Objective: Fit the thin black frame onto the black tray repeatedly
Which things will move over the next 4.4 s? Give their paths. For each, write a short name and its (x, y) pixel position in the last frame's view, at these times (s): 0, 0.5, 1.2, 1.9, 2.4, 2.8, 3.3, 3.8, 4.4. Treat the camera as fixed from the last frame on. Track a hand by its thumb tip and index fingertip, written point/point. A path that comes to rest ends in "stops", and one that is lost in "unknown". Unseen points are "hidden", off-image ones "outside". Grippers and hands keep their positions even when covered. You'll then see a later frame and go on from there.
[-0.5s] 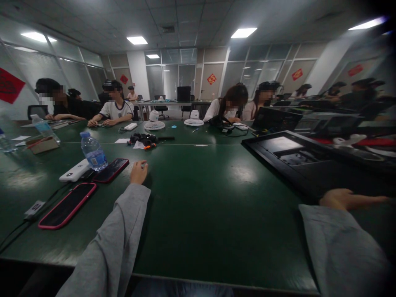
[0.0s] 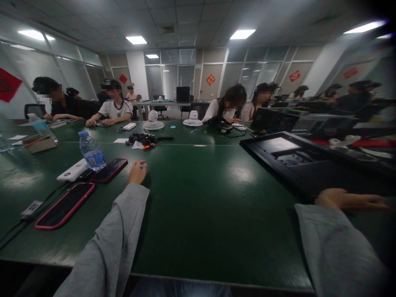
thin black frame: hidden hidden (202, 151) (199, 148) (196, 147) (211, 152) (198, 155) (198, 163) (205, 144)
left hand: (145, 164)/(145, 162) (145, 165)/(145, 162) (148, 157)/(138, 151) (149, 165)/(146, 158) (147, 164)/(143, 157) (161, 167)/(157, 158) (151, 166)/(150, 161) (152, 170)/(151, 169) (154, 163)/(149, 154)

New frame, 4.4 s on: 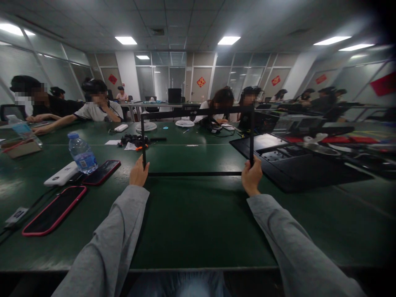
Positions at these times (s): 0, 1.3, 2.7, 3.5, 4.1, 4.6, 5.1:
thin black frame: (197, 144) (193, 149) (193, 162) stops
left hand: (149, 163)/(143, 154) (147, 163)/(143, 155) (154, 169)/(152, 164) (166, 177)/(162, 175) stops
right hand: (249, 162)/(253, 155) (242, 165)/(244, 158) (238, 169)/(235, 164) (238, 164)/(238, 162) (236, 167)/(235, 163) (236, 170)/(234, 166) (236, 171)/(234, 166)

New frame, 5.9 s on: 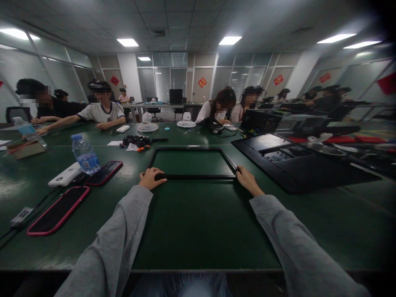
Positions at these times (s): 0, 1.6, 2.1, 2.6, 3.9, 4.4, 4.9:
thin black frame: (191, 162) (181, 129) (168, 113) (166, 112) (195, 153) (196, 159) (195, 160)
black tray: (290, 163) (290, 163) (261, 159) (234, 156) (196, 161) stops
left hand: (166, 180)/(164, 174) (156, 163)/(154, 162) (148, 159)/(148, 160) (147, 158)/(145, 159) (166, 174)/(164, 169) (168, 176)/(166, 174) (150, 169)/(149, 160)

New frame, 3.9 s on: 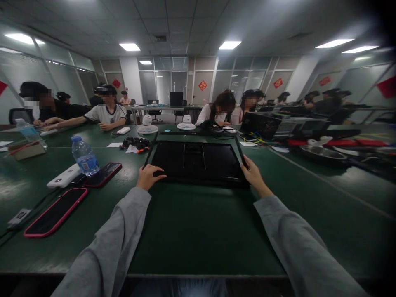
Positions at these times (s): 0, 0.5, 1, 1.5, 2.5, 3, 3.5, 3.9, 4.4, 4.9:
thin black frame: (194, 156) (195, 161) (194, 163) stops
left hand: (165, 176)/(162, 172) (167, 179)/(165, 176) (149, 171)/(148, 163) (148, 169)/(147, 167) (149, 166)/(145, 169) (148, 168)/(144, 171) (146, 168)/(143, 163) (181, 168)/(178, 159) (185, 171)/(180, 163) (184, 172)/(179, 164)
right hand: (239, 165)/(241, 156) (239, 168)/(239, 160) (240, 172)/(239, 164) (236, 170)/(236, 163) (239, 175)/(238, 165) (239, 175)/(238, 166) (244, 168)/(247, 162) (195, 168)/(201, 158) (187, 170)/(193, 158) (188, 170)/(195, 158)

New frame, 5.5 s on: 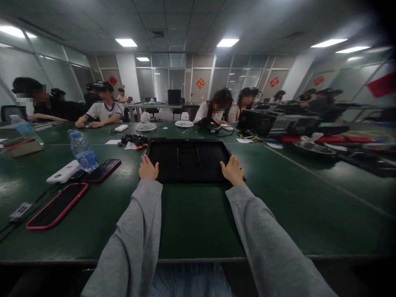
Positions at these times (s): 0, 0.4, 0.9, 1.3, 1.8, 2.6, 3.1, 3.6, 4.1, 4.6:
left hand: (157, 163)/(145, 156) (148, 162)/(145, 161) (149, 161)/(147, 164) (149, 160)/(147, 164) (148, 161)/(147, 163) (148, 161)/(147, 164) (144, 160)/(138, 156) (158, 163)/(153, 153) (146, 158)/(132, 150) (144, 164)/(140, 159)
right hand: (223, 162)/(233, 156) (224, 163)/(234, 157) (223, 145)/(222, 140) (191, 141)/(199, 134) (147, 151)/(151, 144) (214, 169)/(216, 158) (228, 165)/(235, 155) (220, 160)/(228, 153) (228, 163)/(229, 156) (231, 167)/(230, 160)

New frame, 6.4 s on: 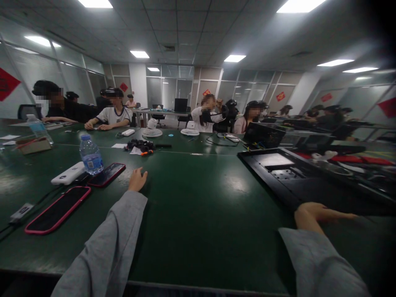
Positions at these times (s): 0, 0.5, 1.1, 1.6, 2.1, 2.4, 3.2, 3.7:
thin black frame: hidden hidden (254, 159) (200, 159) (193, 170) (194, 167) (200, 160) (199, 159)
left hand: (146, 172)/(142, 168) (147, 173)/(143, 169) (146, 172)/(143, 168) (149, 166)/(139, 159) (149, 173)/(150, 174) (149, 168)/(149, 173) (149, 167)/(148, 164) (148, 167)/(147, 162)

